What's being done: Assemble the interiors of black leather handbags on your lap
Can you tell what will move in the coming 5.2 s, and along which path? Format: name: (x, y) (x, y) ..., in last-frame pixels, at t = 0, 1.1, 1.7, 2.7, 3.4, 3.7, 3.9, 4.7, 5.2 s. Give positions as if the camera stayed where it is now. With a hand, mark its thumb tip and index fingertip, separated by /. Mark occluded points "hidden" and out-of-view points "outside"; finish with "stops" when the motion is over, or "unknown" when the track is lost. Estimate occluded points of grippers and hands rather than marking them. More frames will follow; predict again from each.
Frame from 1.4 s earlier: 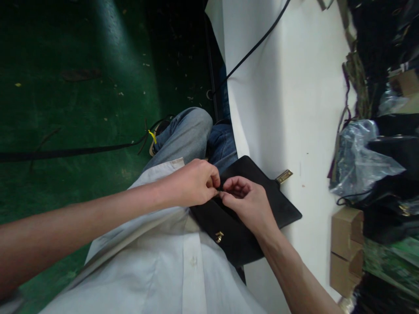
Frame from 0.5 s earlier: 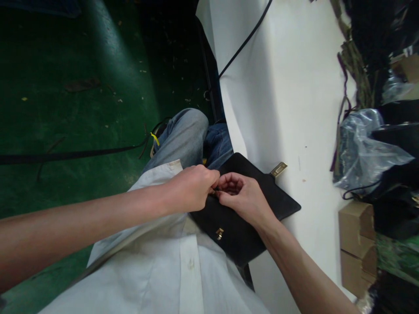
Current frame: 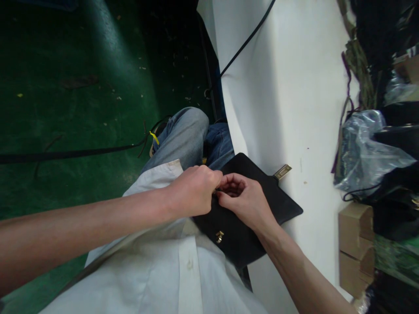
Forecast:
black leather handbag with gold clasp: (241, 222) (241, 229) (243, 227) (243, 228) (246, 230) (247, 230) (248, 232) (252, 237) (256, 241)
left hand: (204, 190)/(213, 192) (211, 194)/(215, 196) (211, 196)/(219, 194) (211, 197)/(214, 204) (217, 199)/(218, 203) (223, 200)/(222, 201) (222, 214)/(226, 200) (215, 214)/(238, 206) (211, 220)/(219, 225)
right hand: (218, 196)/(217, 187) (219, 203)/(222, 195) (222, 202)/(222, 194) (219, 205)/(223, 195) (224, 204)/(228, 197) (226, 202)/(231, 196) (228, 204)/(232, 197) (230, 212)/(231, 201) (231, 209)/(232, 204)

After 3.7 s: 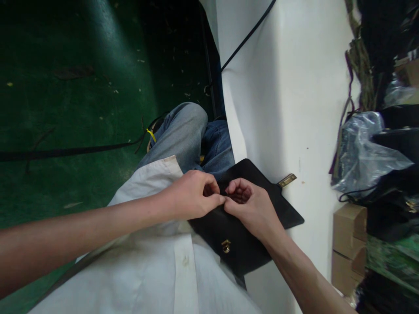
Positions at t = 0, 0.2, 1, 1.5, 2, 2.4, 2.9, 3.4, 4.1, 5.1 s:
black leather handbag with gold clasp: (244, 229) (245, 232) (249, 237) (253, 241) (249, 251) (240, 250) (244, 247) (245, 248) (250, 248) (244, 249)
left hand: (221, 198)/(219, 200) (219, 212)/(223, 199) (212, 213)/(235, 205) (207, 219)/(216, 223) (212, 208)/(202, 230) (192, 228)/(191, 236) (208, 216)/(204, 227) (204, 210)/(212, 212) (210, 212)/(213, 207) (218, 221)/(218, 208)
right hand: (223, 201)/(228, 195) (225, 203)/(229, 196) (227, 211)/(228, 200) (228, 208)/(230, 202) (223, 219)/(224, 214) (219, 231)/(221, 224) (223, 227)/(222, 214) (219, 223)/(219, 213) (227, 218)/(212, 224) (226, 228)/(215, 225)

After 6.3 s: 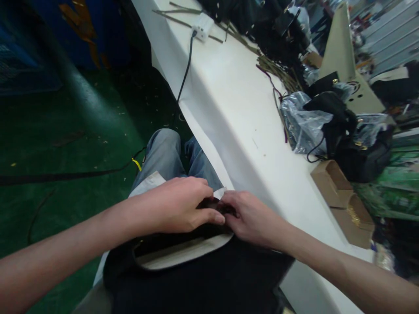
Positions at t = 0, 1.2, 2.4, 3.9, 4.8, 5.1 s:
black leather handbag with gold clasp: (196, 266) (200, 248) (210, 241) (214, 240) (210, 238) (208, 239)
left hand: (221, 217)/(212, 211) (216, 206)/(215, 209) unknown
right hand: (227, 220)/(222, 222) (224, 213)/(221, 215) (232, 212)/(225, 212) (231, 213)/(237, 215) (236, 207)/(238, 213) (235, 211)/(246, 220)

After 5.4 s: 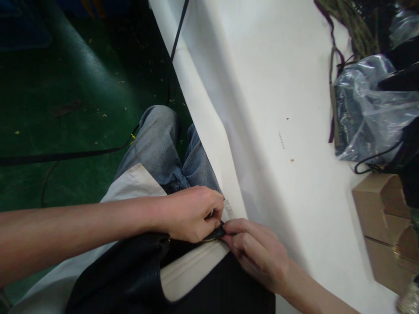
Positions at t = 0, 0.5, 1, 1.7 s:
black leather handbag with gold clasp: (180, 275) (173, 271) (168, 271) (168, 272)
left hand: (214, 222)/(212, 227) (213, 228)/(216, 225) (215, 227)/(219, 226) (208, 229)/(207, 229)
right hand: (230, 235)/(235, 253) (235, 252)/(223, 246) (231, 246)/(214, 232) (222, 243)/(212, 236)

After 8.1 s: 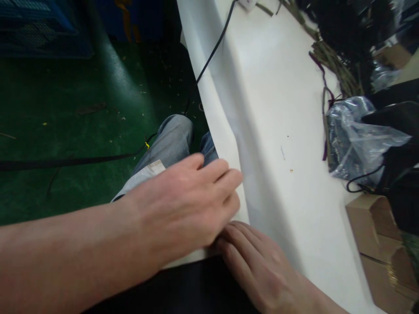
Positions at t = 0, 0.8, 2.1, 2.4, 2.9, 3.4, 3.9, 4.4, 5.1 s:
black leather handbag with gold clasp: (183, 286) (255, 230) (230, 225) (230, 223) (235, 227) (243, 227) (248, 242) (237, 237) (230, 237)
left hand: (215, 203)/(218, 202) (218, 180)/(221, 190) (190, 194)/(196, 191) (204, 191)/(204, 180) (199, 201)/(213, 190) (196, 211)/(212, 187) (189, 229)/(180, 233) (190, 208)/(200, 210) (196, 196)/(215, 192)
right hand: (227, 252)/(215, 252) (227, 174)/(220, 168) (206, 188)/(203, 190) (209, 191)/(204, 194) (209, 196)/(208, 204) (209, 198)/(206, 204) (210, 203)/(208, 208) (203, 206)/(197, 208) (205, 207)/(200, 209)

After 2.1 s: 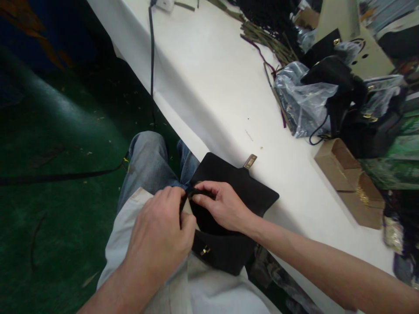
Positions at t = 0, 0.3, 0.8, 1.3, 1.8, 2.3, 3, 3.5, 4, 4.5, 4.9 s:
black leather handbag with gold clasp: (226, 222) (224, 221) (231, 222) (239, 218) (246, 230) (235, 230) (229, 233) (235, 236) (234, 238) (236, 240) (238, 242)
left hand: (180, 210)/(184, 203) (189, 203)/(189, 190) (191, 212)/(201, 195) (192, 223)/(199, 193) (188, 245)/(181, 254) (184, 223)/(194, 221) (188, 207)/(204, 196) (197, 209)/(207, 200) (204, 210)/(212, 206) (207, 210)/(214, 214) (208, 209)/(214, 217)
right hand: (193, 198)/(191, 200) (197, 199)/(193, 204) (199, 203)/(200, 211) (199, 205)/(199, 211) (202, 209)/(202, 213) (197, 214)/(192, 219) (199, 214)/(196, 218) (208, 215)/(203, 218) (205, 213)/(217, 230) (205, 219)/(218, 224) (206, 215)/(219, 223)

